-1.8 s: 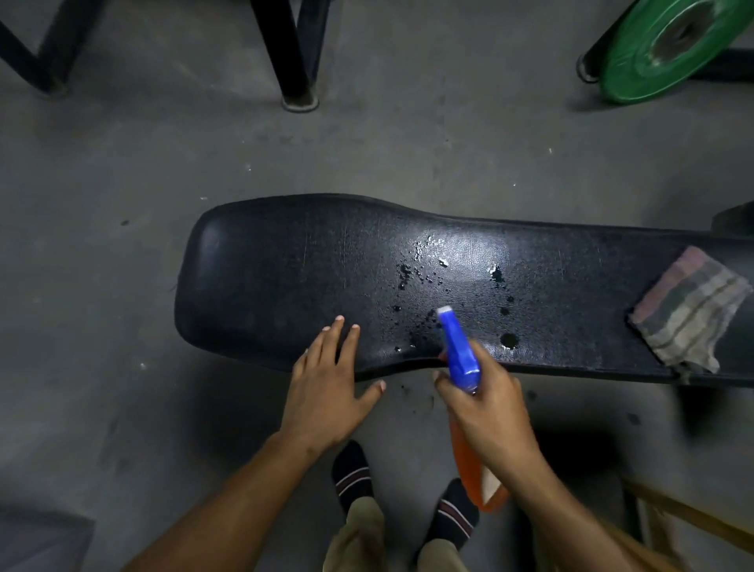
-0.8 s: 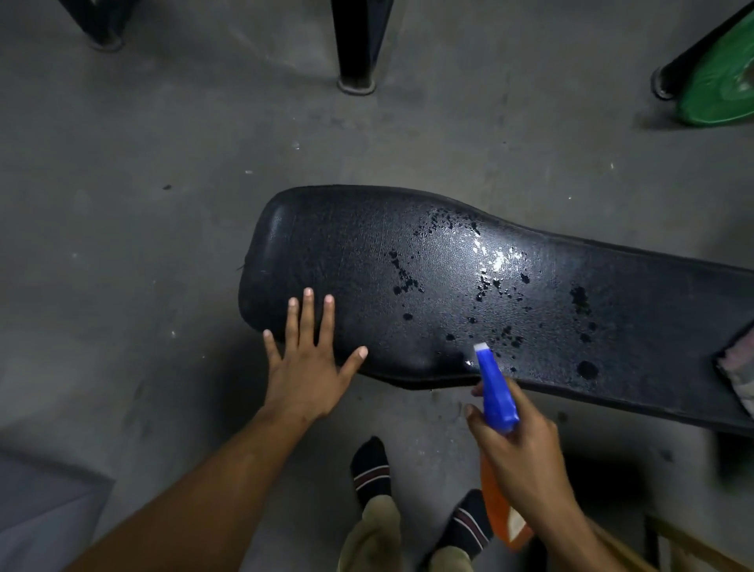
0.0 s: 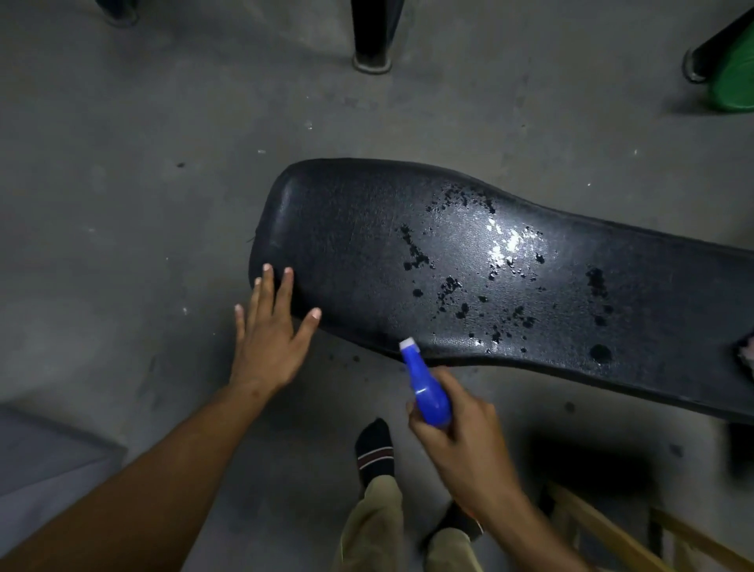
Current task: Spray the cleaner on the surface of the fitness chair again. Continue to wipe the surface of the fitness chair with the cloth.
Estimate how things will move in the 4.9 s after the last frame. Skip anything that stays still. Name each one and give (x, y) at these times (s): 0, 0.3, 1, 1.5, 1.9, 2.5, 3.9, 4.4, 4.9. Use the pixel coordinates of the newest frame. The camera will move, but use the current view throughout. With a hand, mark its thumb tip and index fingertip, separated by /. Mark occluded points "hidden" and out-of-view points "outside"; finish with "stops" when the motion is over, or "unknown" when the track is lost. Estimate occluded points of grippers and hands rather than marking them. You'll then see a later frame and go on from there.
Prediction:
orange spray bottle with blue trigger head: (436, 415) (471, 376) (448, 328) (376, 333) (396, 387) (524, 408) outside outside outside
left hand: (314, 309)/(284, 268) (317, 314)/(284, 267) (321, 319)/(282, 267) (323, 317)/(283, 269) (284, 293)/(263, 268) (411, 290)/(377, 254) (704, 375)/(705, 287) (710, 376)/(702, 287) (715, 377)/(702, 287)
right hand: (412, 418)/(417, 402) (433, 360)/(445, 356) (408, 300)/(420, 300) (341, 326)/(348, 312) (366, 391)/(369, 369) (485, 386)/(503, 350) outside outside outside

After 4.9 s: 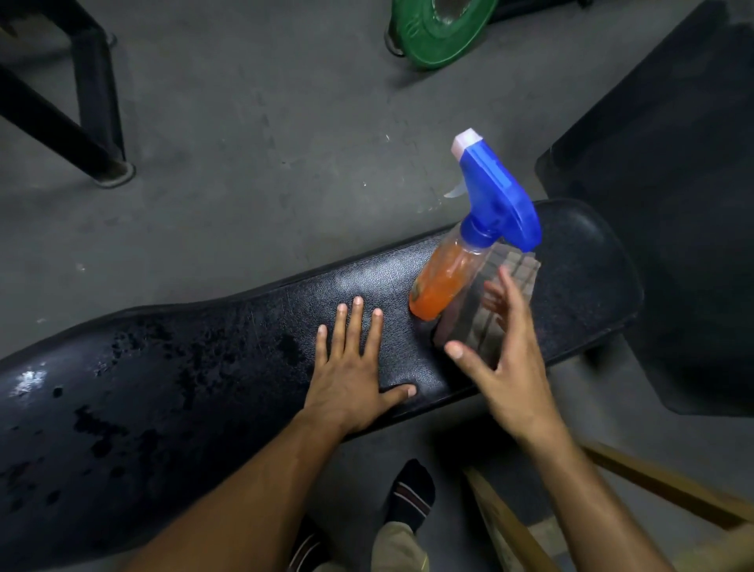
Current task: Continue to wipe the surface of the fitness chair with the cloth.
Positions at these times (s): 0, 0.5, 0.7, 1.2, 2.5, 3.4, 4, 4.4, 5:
pink and grey plaid cloth: (489, 304) (492, 310) (456, 388) (345, 423) (319, 387) (339, 306) (353, 370) (263, 407) (182, 439)
left hand: (417, 383)/(373, 305) (416, 385)/(373, 306) (409, 384)/(372, 307) (269, 441)/(235, 387) (182, 442)/(146, 390) (183, 443)/(147, 390) (182, 444)/(147, 391) (179, 443)/(147, 390) (88, 480)/(52, 436)
right hand: (444, 344)/(494, 270) (485, 358)/(481, 348) (474, 420)/(456, 425) (356, 427)/(346, 446) (287, 432)/(288, 381) (291, 327)/(319, 287) (296, 408)/(332, 364) (225, 458)/(232, 403) (140, 493)/(147, 433)

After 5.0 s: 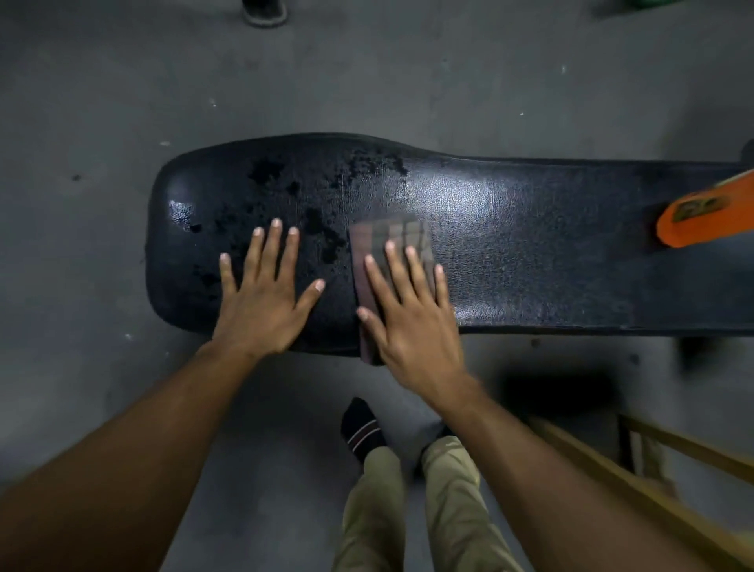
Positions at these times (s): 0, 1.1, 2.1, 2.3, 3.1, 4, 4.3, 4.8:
pink and grey plaid cloth: (392, 277) (388, 192) (412, 199) (400, 175) (452, 213) (312, 281) (363, 291) (316, 266)
left hand: (319, 279)/(289, 227) (318, 277)/(288, 225) (318, 280)/(287, 228) (320, 282)/(288, 231) (317, 279)/(287, 228) (253, 288)/(227, 231) stops
right hand: (365, 307)/(376, 257) (355, 201)/(381, 161) (390, 228)/(396, 182) (371, 180)/(388, 140) (413, 233)/(446, 194) (279, 312)/(298, 263) (337, 320)/(356, 274) (298, 297)/(308, 247)

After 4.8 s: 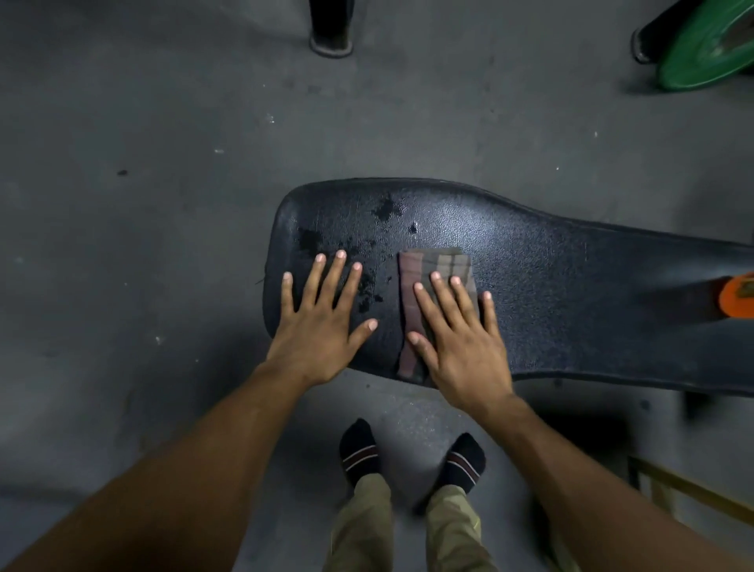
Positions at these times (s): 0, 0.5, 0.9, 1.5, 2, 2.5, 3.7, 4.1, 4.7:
pink and grey plaid cloth: (434, 304) (417, 264) (446, 212) (434, 215) (428, 264) (421, 315) (372, 321) (304, 293) (293, 248)
left hand: (373, 316)/(352, 259) (373, 316)/(352, 260) (374, 315)/(351, 263) (373, 317)/(350, 265) (373, 318)/(350, 265) (368, 317)/(351, 262) (288, 327)/(265, 291) (249, 307)/(257, 287) (233, 314)/(259, 297)
right hand: (415, 331)/(424, 285) (398, 290)/(405, 243) (423, 209)/(437, 174) (416, 233)/(418, 192) (415, 299)/(414, 253) (392, 347)/(412, 304) (358, 351)/(362, 302) (286, 336)/(284, 285) (270, 267)/(275, 225)

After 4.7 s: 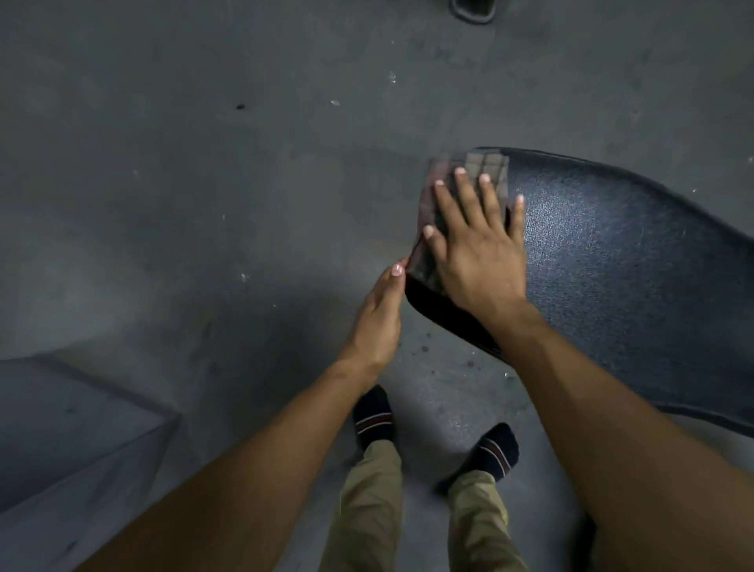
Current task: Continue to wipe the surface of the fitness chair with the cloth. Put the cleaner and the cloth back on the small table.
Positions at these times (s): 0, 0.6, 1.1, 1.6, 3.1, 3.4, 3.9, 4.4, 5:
pink and grey plaid cloth: (462, 212) (503, 208) (524, 185) (616, 207) (658, 349) outside outside outside outside
left hand: (396, 268)/(411, 257) (423, 263)/(416, 249) (468, 238)/(414, 225) (473, 246)/(414, 224) (689, 347)/(655, 283) outside outside outside outside
right hand: (434, 227)/(446, 184) (473, 213)/(503, 171) (510, 168)/(519, 133) (584, 214)/(610, 177) (615, 410)/(639, 346) (726, 447)/outside outside outside outside

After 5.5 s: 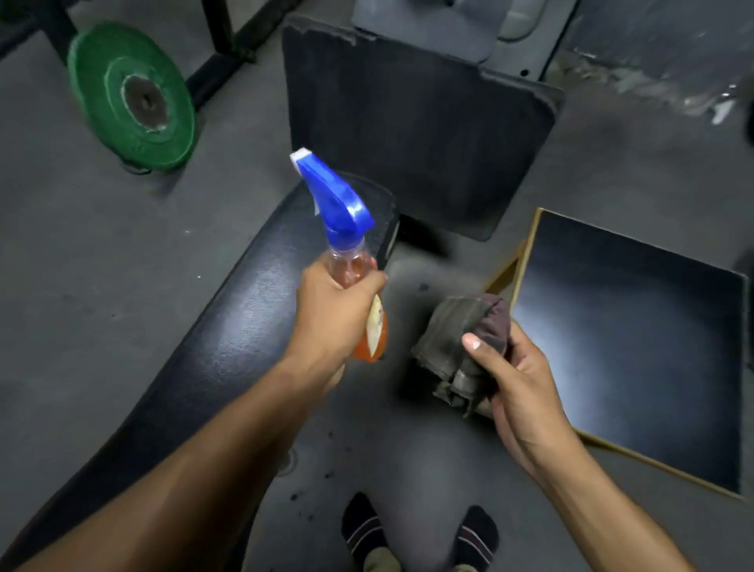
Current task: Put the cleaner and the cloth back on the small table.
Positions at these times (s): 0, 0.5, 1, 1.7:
orange spray bottle with blue trigger head: (352, 262) (603, 260) (628, 301) (641, 301)
pink and grey plaid cloth: (463, 344) (702, 331) (644, 350) (641, 352)
left hand: (382, 276)/(377, 268) (651, 275)/(633, 271) (681, 320)/(656, 296) (669, 375)/(606, 298)
right hand: (463, 340)/(466, 312) (696, 366)/(690, 324) (607, 403)/(621, 352) (605, 407)/(623, 353)

